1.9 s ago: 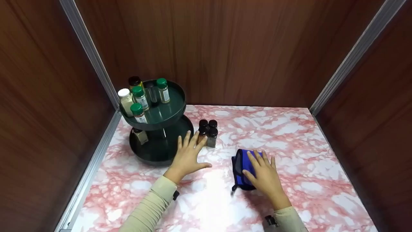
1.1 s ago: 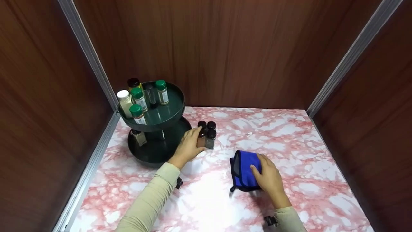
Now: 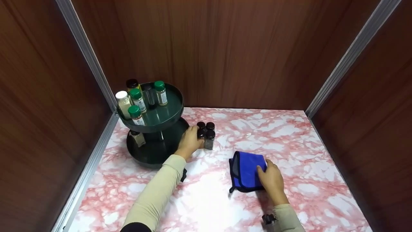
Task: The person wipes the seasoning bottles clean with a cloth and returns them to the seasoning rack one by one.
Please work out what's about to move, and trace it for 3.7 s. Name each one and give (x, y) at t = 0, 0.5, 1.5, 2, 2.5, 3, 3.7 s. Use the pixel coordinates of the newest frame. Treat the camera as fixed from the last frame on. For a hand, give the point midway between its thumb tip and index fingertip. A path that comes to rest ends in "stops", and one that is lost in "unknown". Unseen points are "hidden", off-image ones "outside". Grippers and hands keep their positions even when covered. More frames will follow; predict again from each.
black-capped jar of brown spice: (201, 139) (201, 138) (201, 138) (200, 142) (207, 152) (213, 167) (214, 169)
blue cloth with black trim: (248, 171) (249, 172) (250, 172) (250, 172) (251, 167) (256, 160) (252, 161)
left hand: (204, 132) (204, 131) (204, 133) (205, 138) (212, 147) (217, 162) (219, 165)

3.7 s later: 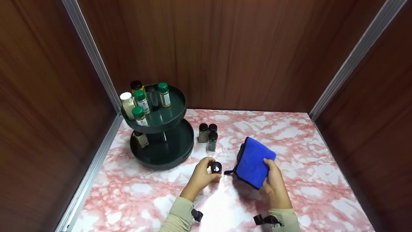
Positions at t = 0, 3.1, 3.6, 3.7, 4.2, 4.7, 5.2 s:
blue cloth with black trim: (254, 163) (213, 161) (214, 164) (214, 162) (218, 165) (226, 168) (228, 164)
right hand: (265, 156) (214, 168) (218, 163) (215, 165) (224, 167) (231, 162) (235, 156)

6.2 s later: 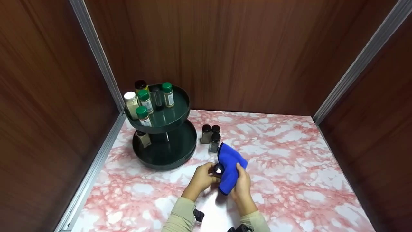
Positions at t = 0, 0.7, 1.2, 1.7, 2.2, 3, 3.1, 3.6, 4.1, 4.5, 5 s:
right hand: (238, 160) (239, 158) (236, 164) (243, 164) (246, 163) (245, 158) (243, 157) (233, 164) (236, 158) (236, 164) (235, 164)

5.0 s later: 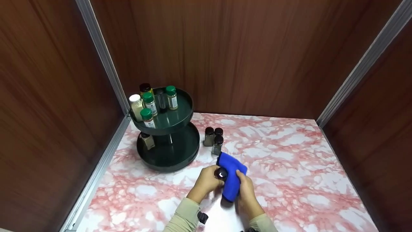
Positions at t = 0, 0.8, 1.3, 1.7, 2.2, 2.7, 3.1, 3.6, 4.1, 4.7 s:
blue cloth with black trim: (232, 175) (232, 174) (236, 170) (239, 169) (239, 169) (236, 167) (233, 166) (232, 174) (232, 170) (234, 167)
right hand: (238, 167) (237, 168) (244, 163) (248, 163) (248, 162) (245, 160) (240, 159) (238, 168) (238, 164) (242, 162)

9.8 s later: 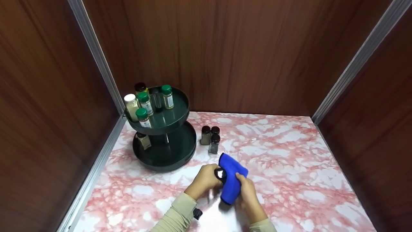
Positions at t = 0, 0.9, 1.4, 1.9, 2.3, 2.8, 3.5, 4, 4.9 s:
black-capped jar of brown spice: (220, 175) (220, 175) (221, 174) (221, 171) (216, 169) (221, 166) (221, 167) (220, 168) (215, 165)
left hand: (224, 177) (224, 177) (226, 175) (227, 169) (222, 166) (226, 163) (227, 163) (225, 163) (220, 162)
right hand: (238, 171) (236, 171) (239, 171) (238, 168) (243, 169) (238, 170) (240, 169) (249, 165) (243, 168)

